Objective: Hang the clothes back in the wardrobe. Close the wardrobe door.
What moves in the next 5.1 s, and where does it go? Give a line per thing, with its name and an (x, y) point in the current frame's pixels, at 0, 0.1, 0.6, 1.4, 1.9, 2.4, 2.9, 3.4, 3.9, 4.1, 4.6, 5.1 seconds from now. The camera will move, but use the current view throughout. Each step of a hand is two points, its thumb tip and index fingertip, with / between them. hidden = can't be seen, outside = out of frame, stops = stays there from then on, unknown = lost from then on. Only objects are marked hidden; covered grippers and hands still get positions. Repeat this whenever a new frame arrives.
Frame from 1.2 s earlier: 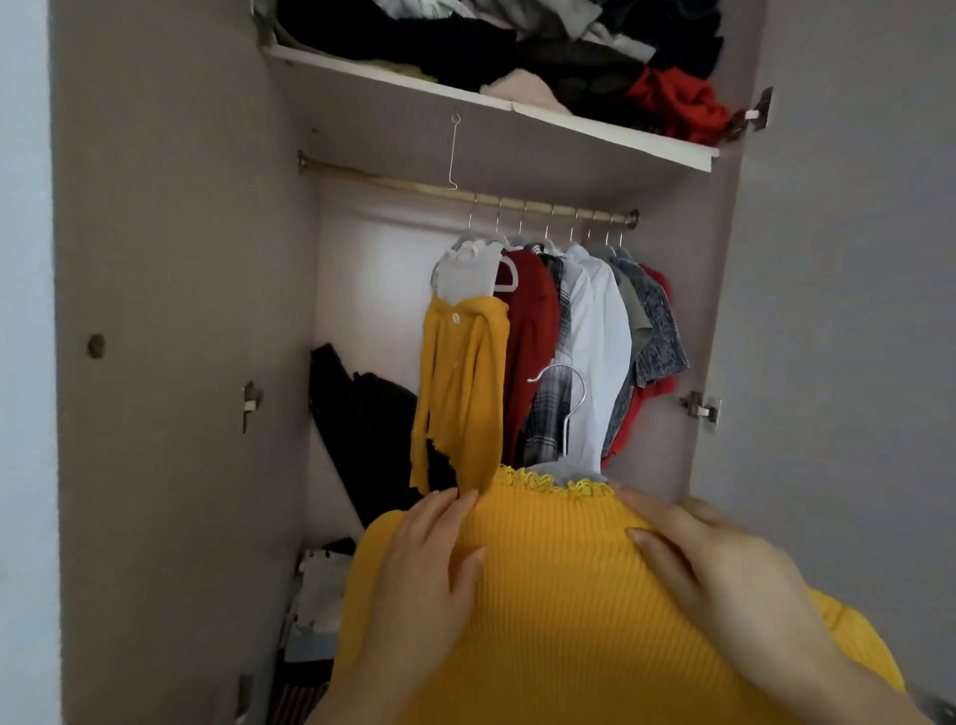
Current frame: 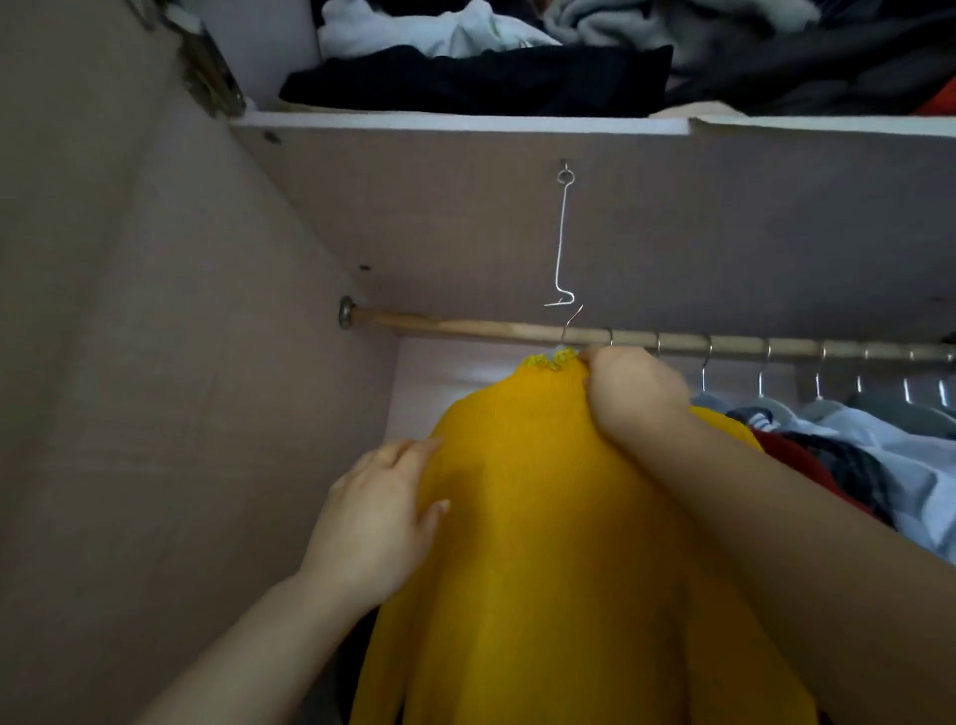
yellow ribbed sweater on a hanger: (560, 553) (560, 538) (552, 575) (559, 700) stops
white wardrobe door with gold swirls: (52, 269) (52, 269) (52, 269) (52, 269) (52, 269) (52, 269) (52, 269) hidden hidden hidden outside outside
left hand: (450, 489)/(445, 419) (448, 484)/(445, 417) (458, 526)/(452, 457) outside unknown
right hand: (607, 373)/(584, 358) (610, 359)/(590, 351) (585, 424)/(571, 403) outside unknown

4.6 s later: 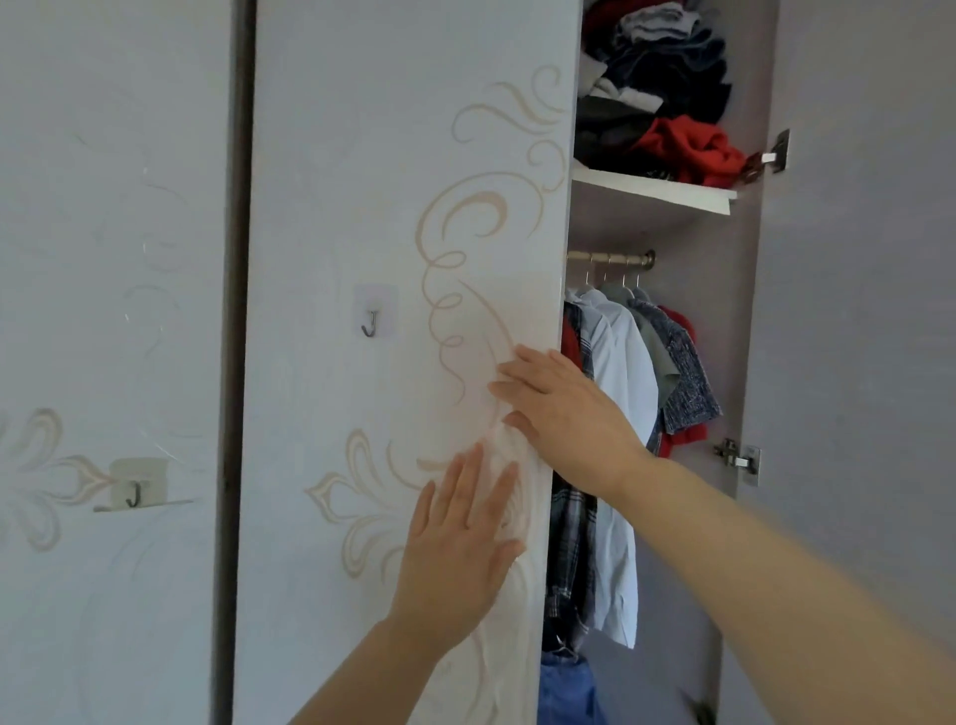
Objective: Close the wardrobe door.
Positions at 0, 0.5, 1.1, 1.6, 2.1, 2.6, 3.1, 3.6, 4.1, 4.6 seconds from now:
white wardrobe door with gold swirls: (403, 374) (392, 389) (375, 386) (373, 388) (521, 399) stops
white wardrobe door with gold swirls: (862, 374) (862, 374) (862, 374) (862, 374) (862, 374) (862, 374) (871, 441) (697, 415) (658, 398) (666, 385)
left hand: (518, 535)/(505, 470) (512, 506)/(513, 453) (502, 496)/(505, 445) (500, 493)/(505, 446) (709, 523)/(716, 472) outside outside (755, 395)/(766, 361) (577, 391)/(578, 359) (554, 392)/(549, 359)
right hand: (504, 407)/(488, 372) (532, 407)/(526, 380) (524, 397)/(518, 385) (527, 397)/(517, 383) (800, 482)/(793, 443) outside outside (748, 521)/(774, 455) (560, 472)/(584, 424) (540, 446)/(551, 421)

